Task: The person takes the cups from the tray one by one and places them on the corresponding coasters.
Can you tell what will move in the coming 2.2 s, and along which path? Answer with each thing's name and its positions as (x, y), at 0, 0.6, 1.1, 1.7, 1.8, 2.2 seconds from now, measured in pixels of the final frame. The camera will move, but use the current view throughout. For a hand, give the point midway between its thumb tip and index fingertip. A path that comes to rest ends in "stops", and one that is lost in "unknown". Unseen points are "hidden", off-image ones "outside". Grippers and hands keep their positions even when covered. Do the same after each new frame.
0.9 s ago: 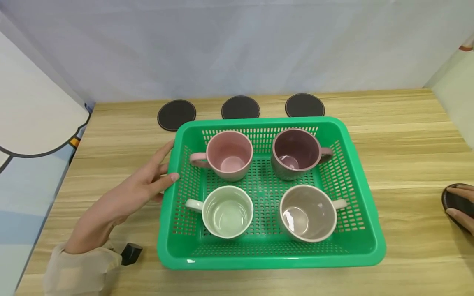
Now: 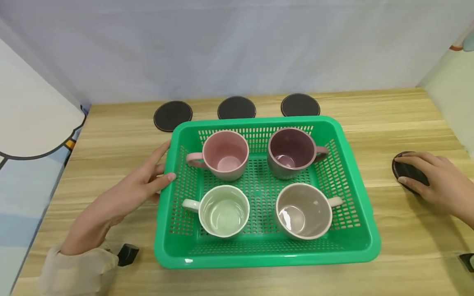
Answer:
round black coaster: (412, 171) (386, 152) (371, 140) (366, 128) (366, 126) (363, 116)
right hand: (385, 165) (362, 153) (348, 141) (344, 128) (343, 126) (341, 117)

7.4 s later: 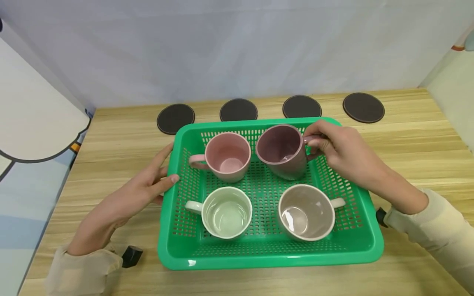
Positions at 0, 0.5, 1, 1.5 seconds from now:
dark purple mug: (282, 151) (289, 143) (308, 115) (327, 86)
right hand: (299, 143) (307, 134) (328, 109) (349, 83)

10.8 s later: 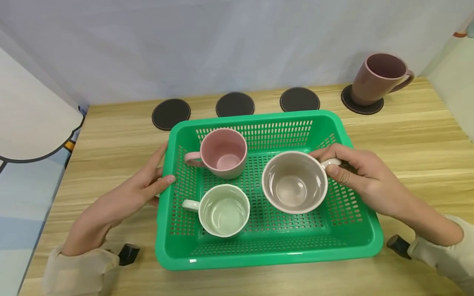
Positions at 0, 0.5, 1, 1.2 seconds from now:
beige mug: (295, 183) (308, 151) (321, 96) (320, 80)
right hand: (311, 169) (327, 140) (343, 93) (342, 79)

